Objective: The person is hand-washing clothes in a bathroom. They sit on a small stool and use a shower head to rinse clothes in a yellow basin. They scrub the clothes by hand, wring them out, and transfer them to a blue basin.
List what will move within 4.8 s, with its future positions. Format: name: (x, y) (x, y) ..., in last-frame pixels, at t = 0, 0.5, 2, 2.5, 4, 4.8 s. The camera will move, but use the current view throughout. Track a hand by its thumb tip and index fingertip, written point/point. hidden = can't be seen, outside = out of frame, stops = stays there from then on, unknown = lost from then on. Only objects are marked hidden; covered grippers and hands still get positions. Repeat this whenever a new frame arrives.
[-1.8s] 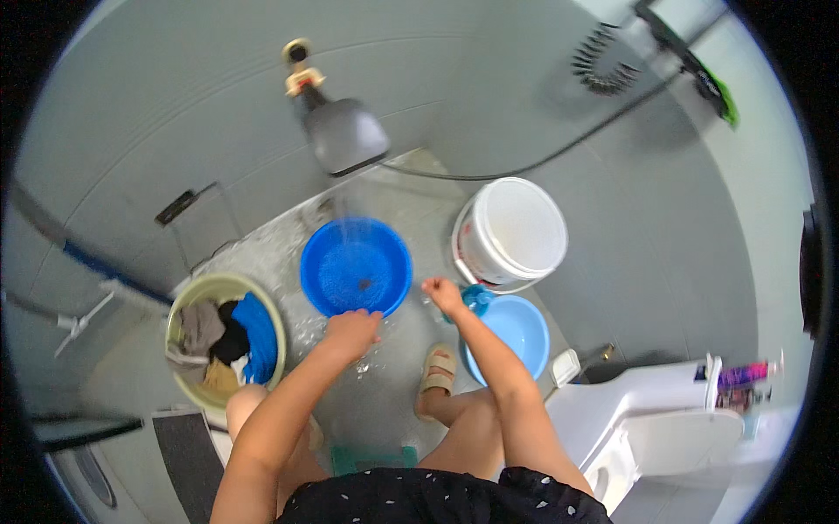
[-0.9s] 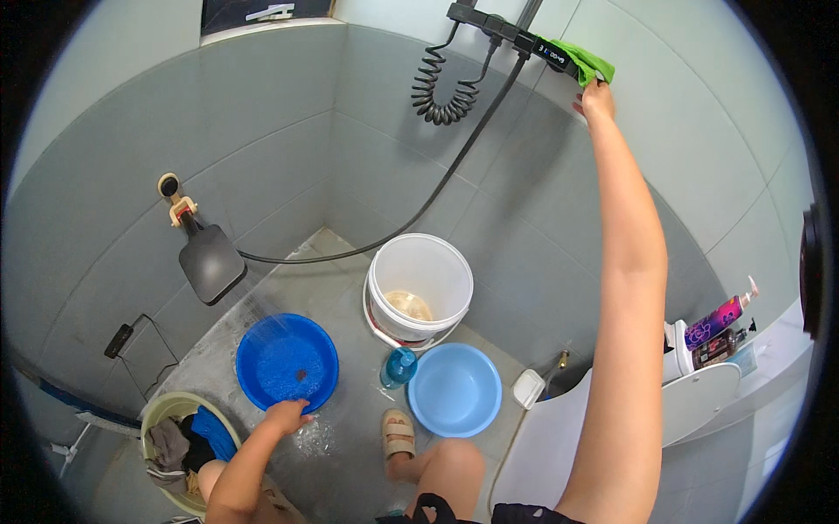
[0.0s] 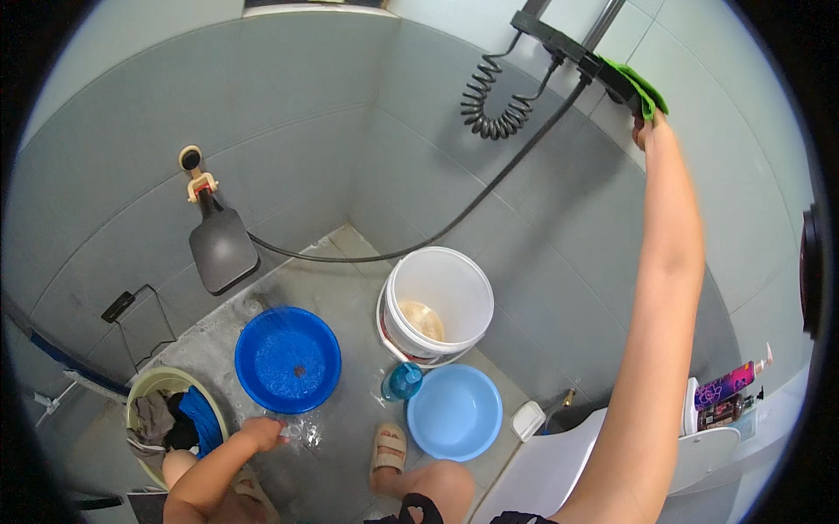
left hand: (288, 441)/(284, 426) (291, 444)/(286, 429) (305, 451)/(302, 431) (307, 468)/(299, 447) (309, 438)/(301, 420) (309, 428)/(299, 408)
right hand: (644, 100)/(641, 104) (637, 113)/(639, 107) (462, 264)/(463, 275) (323, 395)/(331, 392) (304, 397)/(300, 390) (299, 398)/(295, 388)

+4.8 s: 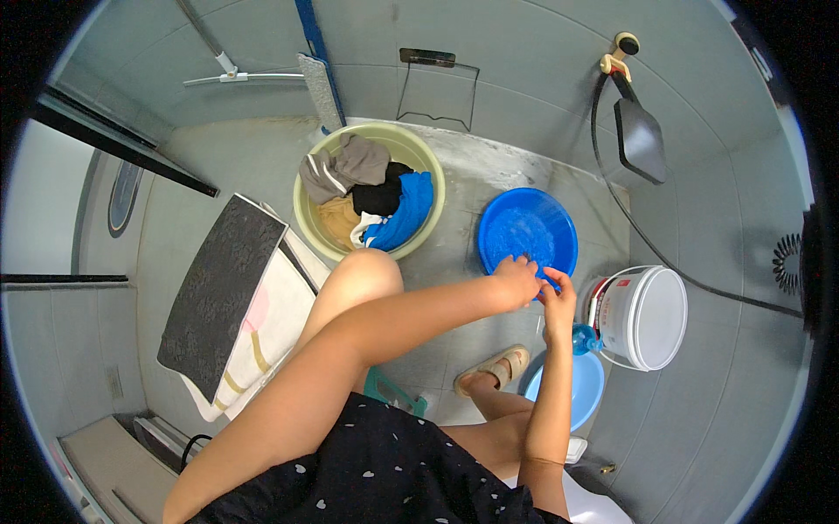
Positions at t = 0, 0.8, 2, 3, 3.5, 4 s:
blue garment with white trim: (406, 211) (406, 211) (406, 211) (403, 159) (406, 183) (406, 183)
left hand: (523, 308)/(529, 286) (516, 312)/(523, 290) (394, 256)/(386, 219) (389, 157)/(392, 144) (381, 208)/(379, 177) (378, 236)/(348, 229)
right hand: (545, 281)/(546, 271) (552, 275)/(555, 265) (531, 288)/(532, 281) (536, 289)/(537, 280) (530, 282)/(531, 275) (521, 286)/(521, 279)

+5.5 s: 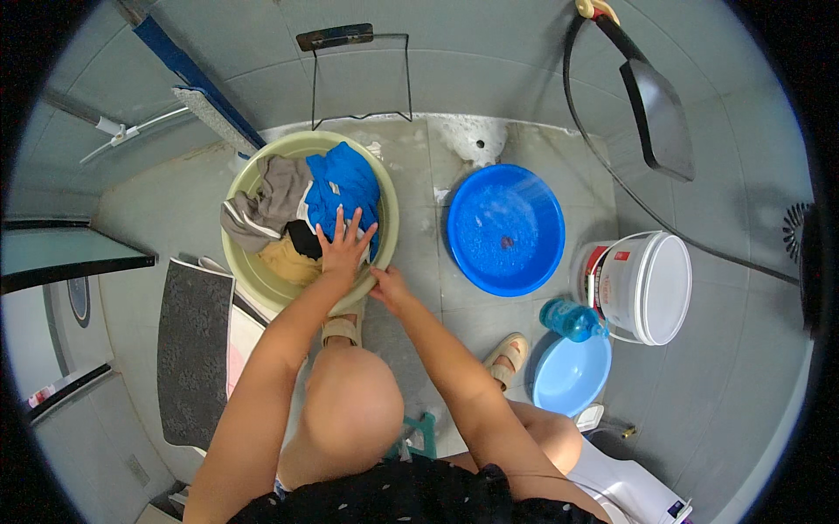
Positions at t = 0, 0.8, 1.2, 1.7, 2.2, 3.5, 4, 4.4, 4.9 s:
dark blue plastic basin: (506, 229) (506, 229) (506, 229) (506, 229) (506, 229) (574, 281) (593, 255) (605, 270) (582, 316)
yellow plastic basin: (309, 225) (316, 223) (313, 223) (316, 221) (474, 216) stops
blue garment with white trim: (343, 190) (320, 190) (500, 196) stops
black garment: (304, 238) (304, 238) (361, 226) (366, 219) (511, 230) stops
left hand: (357, 252)/(376, 225) (282, 204)/(281, 205) (362, 266)/(371, 253) (363, 258)/(375, 245) (266, 268)/(250, 252) (400, 256)/(389, 245) (431, 283)/(423, 271) (415, 266)/(409, 255) (486, 240)/(486, 213)
right hand: (373, 266)/(372, 266) (383, 259)/(384, 263) (385, 258)/(386, 261) (385, 263)/(390, 263) (447, 270)/(440, 279) (598, 345)/(600, 339) (641, 264)/(658, 246) (647, 273)/(661, 255) (616, 352)/(612, 350)

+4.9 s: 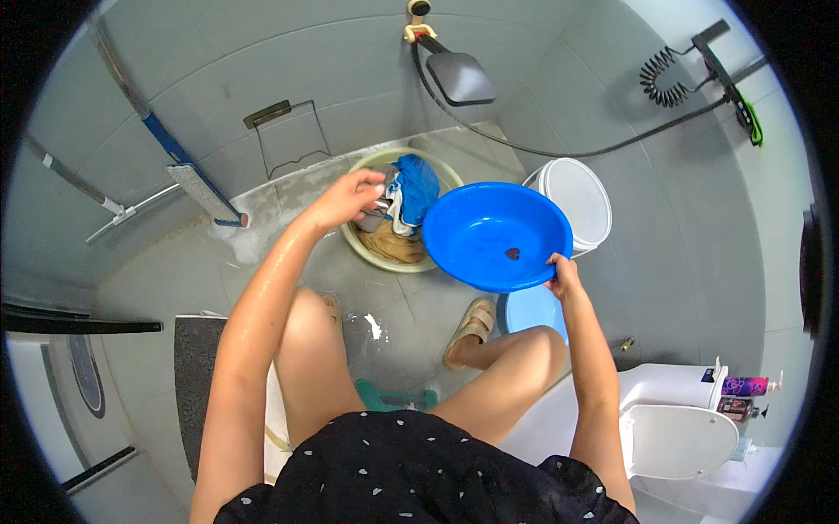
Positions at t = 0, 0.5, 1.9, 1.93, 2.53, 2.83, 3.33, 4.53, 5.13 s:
dark blue plastic basin: (497, 236) (503, 242) (507, 168) (509, 169) (557, 186) (593, 203) (589, 197) stops
left hand: (382, 191)/(383, 182) (415, 210)/(413, 195) (416, 250)/(415, 226) (416, 249)/(415, 225) (420, 244)/(419, 220) (417, 248)/(417, 225) (421, 253)/(422, 229) (403, 216)/(396, 201) (425, 262)/(420, 246)
right hand: (549, 258)/(547, 259) (554, 281)/(550, 281) (527, 213)/(556, 182) (529, 214)/(557, 183) (572, 235)/(590, 224) (595, 241)/(591, 243) (496, 263)/(494, 258) (437, 277)/(437, 258) (417, 299)/(420, 282)

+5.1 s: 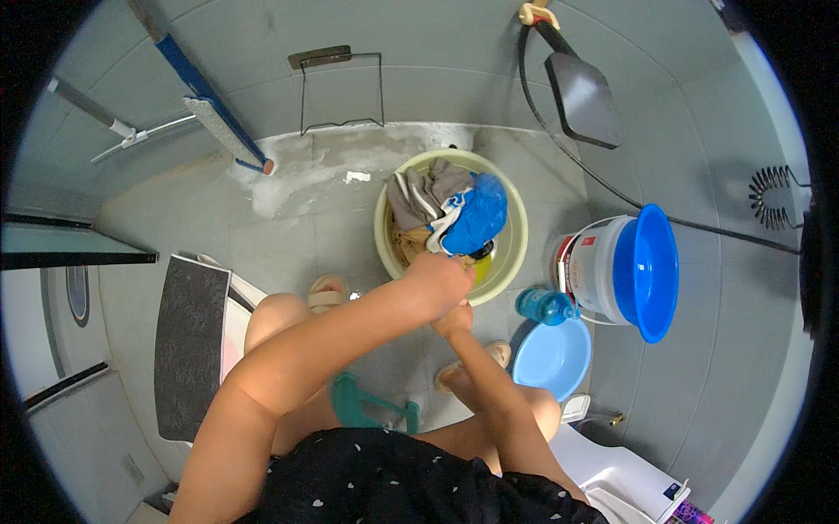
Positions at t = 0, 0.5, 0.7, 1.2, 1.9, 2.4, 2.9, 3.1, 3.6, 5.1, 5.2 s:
yellow plastic basin: (451, 228) (447, 224) (447, 224) (447, 224) (447, 224) (452, 230) (454, 226) (470, 217) (485, 208) stops
grey garment with white stripes: (425, 193) (421, 190) (437, 194) (475, 226) (463, 239) (496, 224) stops
left hand: (457, 301)/(458, 279) (466, 277)/(468, 245) (464, 272)/(464, 242) (472, 294)/(479, 272) (472, 306)/(482, 272) (483, 308)/(488, 279) (473, 309)/(478, 279) (468, 309)/(475, 274) (475, 300)/(483, 269) (443, 285)/(444, 262) (442, 288)/(445, 265)
right hand: (432, 312)/(441, 293) (409, 215)/(419, 177) (426, 217)/(431, 201) (479, 258)/(494, 243) (479, 270)/(495, 261) (451, 300)/(442, 305) (447, 289)/(436, 288) (460, 280)/(449, 278) (543, 256)/(542, 249) unknown

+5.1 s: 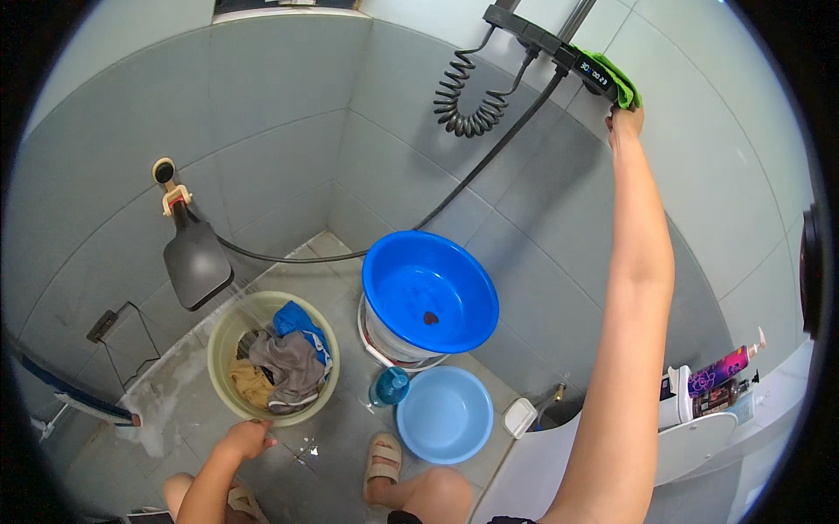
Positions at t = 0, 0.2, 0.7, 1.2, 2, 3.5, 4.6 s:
left hand: (274, 443)/(267, 425) (277, 445)/(271, 425) (281, 440)/(275, 418) (276, 444)/(268, 422) (261, 442)/(257, 419) (273, 447)/(266, 431) (269, 458)/(262, 447)
right hand: (618, 99)/(618, 92) (618, 104)/(620, 93) (490, 225)/(488, 233) (266, 302)/(290, 262) (514, 100)/(551, 66) (624, 100)/(617, 100) unknown

